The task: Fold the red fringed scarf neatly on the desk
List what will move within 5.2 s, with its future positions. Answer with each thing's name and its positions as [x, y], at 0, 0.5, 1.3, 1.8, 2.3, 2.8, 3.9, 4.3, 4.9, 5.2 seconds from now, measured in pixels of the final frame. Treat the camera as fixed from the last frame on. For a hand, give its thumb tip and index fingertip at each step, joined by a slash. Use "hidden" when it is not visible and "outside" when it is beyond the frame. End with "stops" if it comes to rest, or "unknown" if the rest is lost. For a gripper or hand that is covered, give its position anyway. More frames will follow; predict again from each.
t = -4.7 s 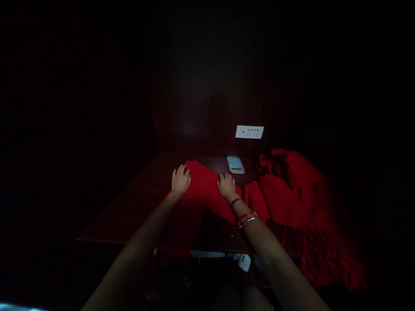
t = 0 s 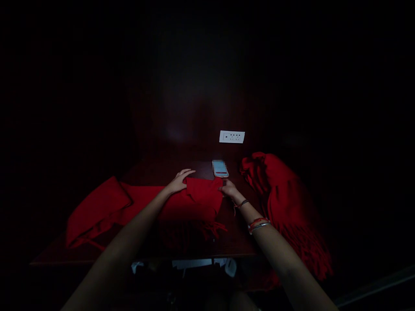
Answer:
long red fringed scarf: [175, 204] [181, 201] [160, 200] [156, 208] [158, 204] [161, 203] [161, 200] [160, 198] [158, 199] [161, 197]
left hand: [189, 184]/[195, 172] [191, 168]/[185, 164] [177, 227]/[177, 214] [169, 238]/[172, 239] [182, 210]/[182, 198] [187, 194]/[187, 188] [189, 195]/[188, 187] [186, 193]/[183, 186] [185, 187]/[182, 181] [194, 181]/[191, 178]
right hand: [218, 188]/[219, 180] [213, 172]/[215, 163] [214, 228]/[218, 222] [230, 225]/[232, 231] [215, 221]/[217, 207] [228, 223]/[224, 211] [202, 196]/[202, 186] [214, 193]/[209, 187] [214, 207]/[211, 194] [225, 187]/[228, 187]

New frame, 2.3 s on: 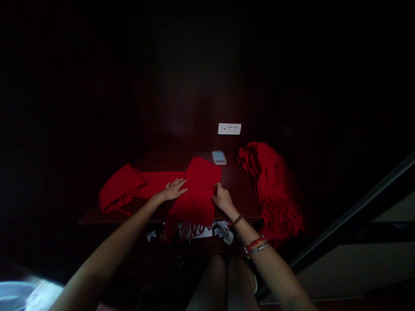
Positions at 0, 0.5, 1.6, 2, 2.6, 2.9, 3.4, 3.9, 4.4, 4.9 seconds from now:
left hand: [187, 189]/[187, 180] [191, 176]/[190, 173] [192, 179]/[191, 172] [190, 177]/[186, 172] [188, 172]/[186, 167] [196, 167]/[193, 165] [199, 164]/[195, 155] [205, 181]/[198, 171] [200, 190]/[200, 190] [205, 195]/[203, 183]
right hand: [214, 196]/[215, 186] [224, 197]/[221, 189] [203, 178]/[203, 171] [213, 176]/[209, 171] [213, 185]/[211, 176] [222, 171]/[225, 171] [229, 168]/[227, 162] [226, 190]/[225, 181] [227, 192]/[223, 189] [231, 193]/[227, 188]

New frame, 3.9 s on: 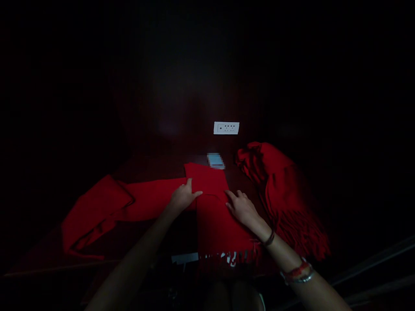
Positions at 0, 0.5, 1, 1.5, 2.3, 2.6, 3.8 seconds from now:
long red fringed scarf: [162, 195] [159, 197] [160, 198] [161, 196] [154, 196] stops
left hand: [201, 192]/[192, 179] [195, 205]/[196, 205] [203, 210]/[199, 194] [202, 189]/[195, 178] [190, 179]/[186, 173] [187, 180]/[183, 174] [185, 176]/[182, 175]
right hand: [228, 203]/[226, 191] [229, 206]/[224, 202] [235, 207]/[229, 199] [214, 191]/[218, 183] [198, 189]/[200, 176] [198, 190]/[200, 179] [193, 167]/[194, 167]

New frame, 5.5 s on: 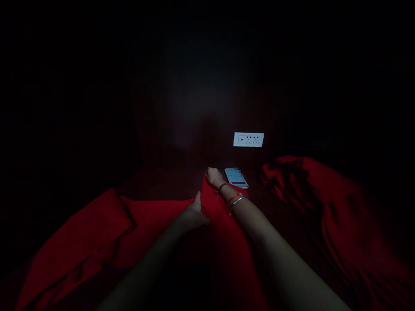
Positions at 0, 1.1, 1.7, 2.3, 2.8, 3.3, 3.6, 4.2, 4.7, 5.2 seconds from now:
long red fringed scarf: [162, 220] [177, 217] [170, 218] [163, 218] [157, 216] [171, 216] [158, 219] [174, 214] [163, 206] [159, 205]
right hand: [207, 174]/[208, 173] [254, 193]/[252, 185] [263, 225]/[255, 223] [217, 219]/[217, 205] [216, 198]/[214, 196] unknown

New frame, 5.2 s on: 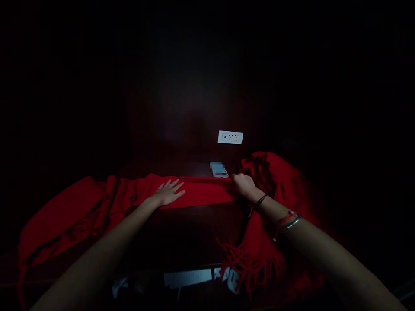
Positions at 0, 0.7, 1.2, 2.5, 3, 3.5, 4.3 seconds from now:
long red fringed scarf: [152, 188] [167, 187] [167, 188] [161, 190] [152, 188] [156, 192] [153, 194]
left hand: [185, 191]/[183, 182] [175, 193]/[166, 183] [204, 188]/[203, 180] [207, 193]/[209, 186] [191, 193]/[189, 183] [204, 188]/[200, 180] [212, 210]/[206, 205]
right hand: [237, 183]/[235, 182] [269, 135]/[266, 134] [261, 144]/[263, 145] [227, 191]/[227, 185] [212, 183]/[214, 177] [238, 161]/[236, 163] [215, 187]/[214, 185]

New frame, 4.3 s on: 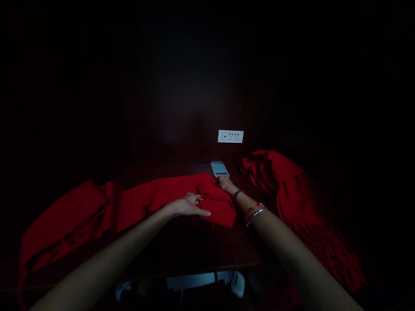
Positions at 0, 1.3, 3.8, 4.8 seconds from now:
long red fringed scarf: [152, 196] [158, 200] [162, 195] [172, 195]
left hand: [212, 212]/[206, 206] [204, 191]/[196, 183] [200, 189]/[203, 178] unknown
right hand: [216, 187]/[215, 185] [217, 185]/[220, 178] [231, 194]/[228, 180] [224, 163]/[224, 165]

